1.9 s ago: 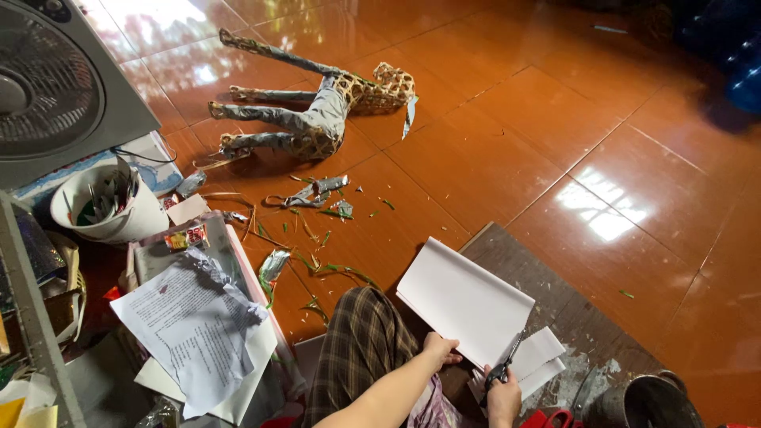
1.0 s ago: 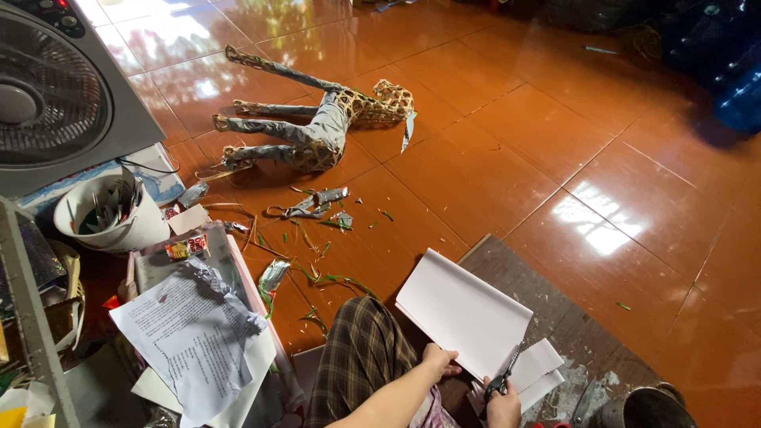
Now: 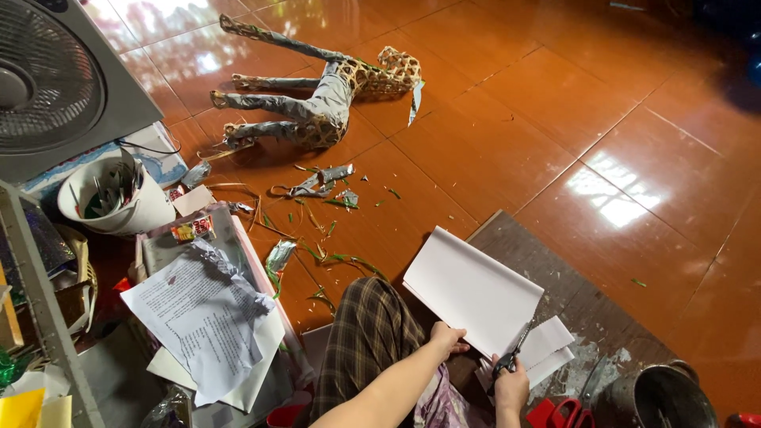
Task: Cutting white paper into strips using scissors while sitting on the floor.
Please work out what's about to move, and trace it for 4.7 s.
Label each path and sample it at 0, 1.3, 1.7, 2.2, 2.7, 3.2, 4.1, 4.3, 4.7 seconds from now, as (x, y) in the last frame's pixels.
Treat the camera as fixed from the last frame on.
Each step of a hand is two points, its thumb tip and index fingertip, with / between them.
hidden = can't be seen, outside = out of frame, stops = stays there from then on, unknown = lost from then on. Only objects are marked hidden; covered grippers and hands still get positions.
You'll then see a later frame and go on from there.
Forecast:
left hand: (465, 330)/(461, 331) (465, 329)/(463, 325) (467, 327)/(464, 329) (471, 329)/(469, 337) (303, 195)/(307, 183) (482, 289)/(496, 292) (468, 340)/(469, 345) stops

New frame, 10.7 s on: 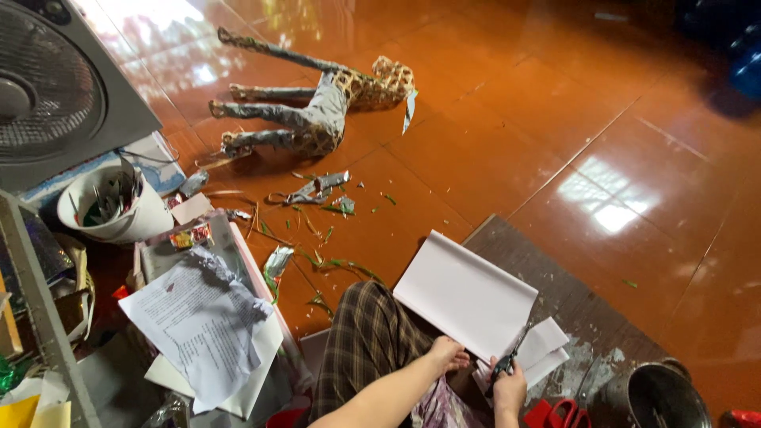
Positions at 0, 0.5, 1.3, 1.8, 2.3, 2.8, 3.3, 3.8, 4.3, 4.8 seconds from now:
left hand: (464, 345)/(467, 346) (463, 343)/(464, 344) (463, 344)/(464, 346) (458, 336)/(456, 332) stops

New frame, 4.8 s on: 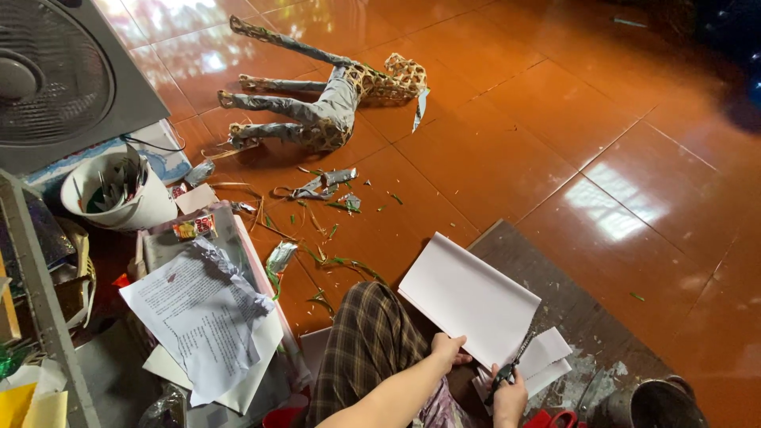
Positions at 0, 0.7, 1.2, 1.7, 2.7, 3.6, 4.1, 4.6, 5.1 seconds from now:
folded white paper sheets: (470, 298) (470, 297) (470, 298) (464, 294) (452, 295) (466, 304) (467, 303) (469, 304) (464, 315)
black-handled pinking scissors: (511, 366) (510, 363) (509, 364) (511, 370) (512, 391) (486, 399) (486, 398) (479, 402) (481, 394)
left hand: (464, 337)/(461, 342) (464, 338)/(461, 344) (461, 338)/(457, 342) (460, 333)/(459, 337) (455, 338)/(448, 340) (458, 351)/(449, 352) (457, 353)/(448, 353) (460, 353)/(452, 353) (455, 361)/(444, 355)
right hand: (495, 366)/(508, 368) (493, 365)/(508, 367) (493, 364)/(508, 368) (499, 368)/(506, 366) (496, 382)/(511, 382) (475, 396)/(476, 393) (475, 392)/(475, 388) (467, 395)/(469, 399) (466, 385)/(469, 387)

